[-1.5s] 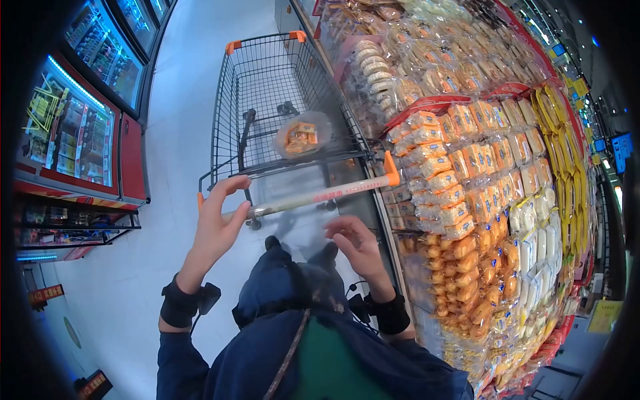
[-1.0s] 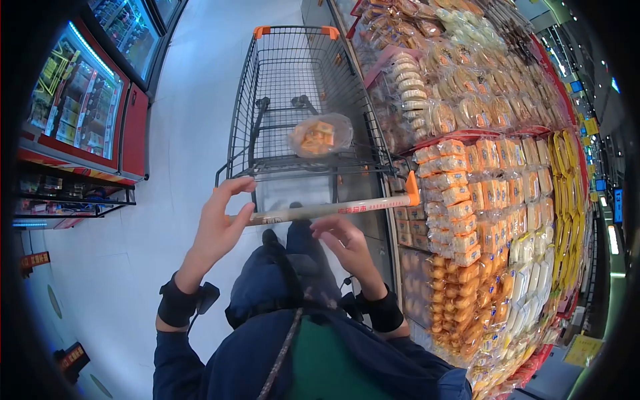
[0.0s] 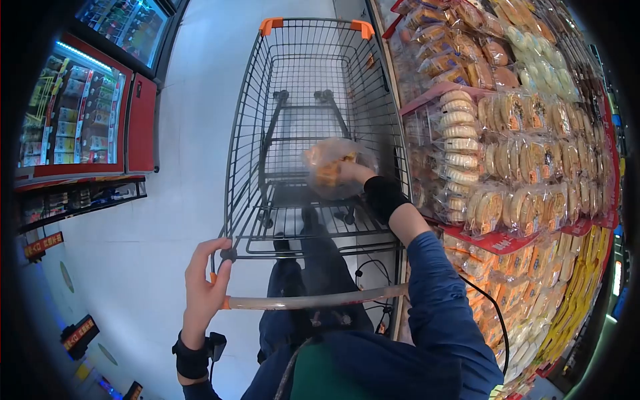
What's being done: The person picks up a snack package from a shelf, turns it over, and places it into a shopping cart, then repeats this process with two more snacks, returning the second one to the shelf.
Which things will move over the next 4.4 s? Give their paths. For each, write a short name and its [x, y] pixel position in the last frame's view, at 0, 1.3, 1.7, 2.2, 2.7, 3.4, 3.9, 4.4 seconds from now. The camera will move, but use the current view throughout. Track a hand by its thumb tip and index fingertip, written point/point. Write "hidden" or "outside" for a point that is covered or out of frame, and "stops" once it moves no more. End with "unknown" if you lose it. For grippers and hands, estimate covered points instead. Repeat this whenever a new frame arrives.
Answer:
orange wrapped sachima snack pack: hidden [343, 162] [341, 163] [329, 250] [314, 393] outside outside outside
left hand: [226, 261]/[225, 244] [242, 234]/[245, 215] [234, 284]/[235, 262] [233, 358]/[230, 349] [288, 391]/[297, 394] outside outside outside
right hand: [332, 179]/[332, 172] [322, 183]/[325, 175] [334, 185]/[333, 168] [329, 265]/[337, 232] [322, 390]/[326, 385] outside outside outside/[429, 398]

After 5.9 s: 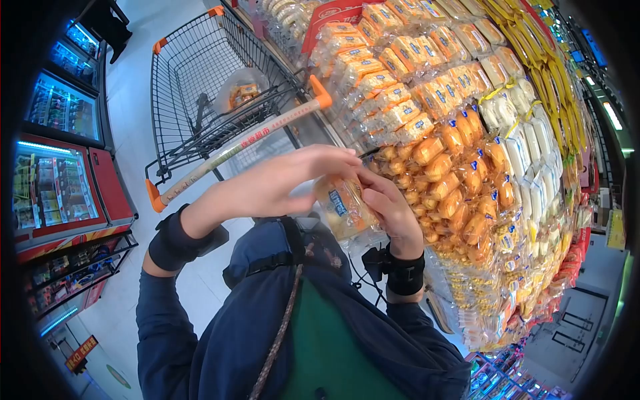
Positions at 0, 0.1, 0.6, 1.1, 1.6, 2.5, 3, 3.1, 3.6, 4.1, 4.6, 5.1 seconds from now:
orange wrapped sachima snack pack: [343, 204] [342, 203] [357, 179] [356, 183] [356, 192] [395, 202] [436, 232] [438, 233] [441, 214] [461, 105] [435, 41] [436, 43]
left hand: [308, 197]/[351, 173] [309, 188]/[354, 173] [317, 192]/[331, 137] [316, 202]/[332, 158] [315, 200]/[333, 159] [356, 215]/[380, 176] [409, 241]/[431, 206] [409, 245]/[432, 211] [419, 221]/[450, 196] [448, 113]/[470, 87] [432, 48]/[449, 40] [434, 50]/[451, 43]
right hand: [360, 189]/[338, 170] [359, 193]/[337, 166] [357, 204]/[368, 148] [357, 205]/[392, 156] [360, 208]/[391, 174] [396, 219]/[424, 185] [432, 248]/[459, 218] [435, 251]/[460, 222] [436, 235]/[462, 209] [447, 170]/[475, 149] [448, 155]/[469, 139] [438, 155]/[461, 137]

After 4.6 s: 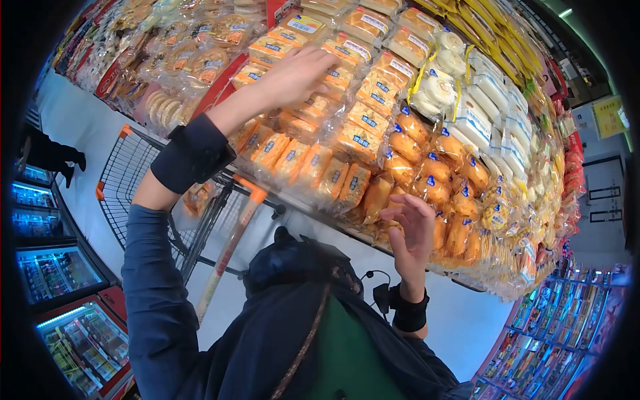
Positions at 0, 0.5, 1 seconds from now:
right hand: [389, 228]/[406, 196] [379, 232]/[396, 200] [381, 237]/[397, 209]

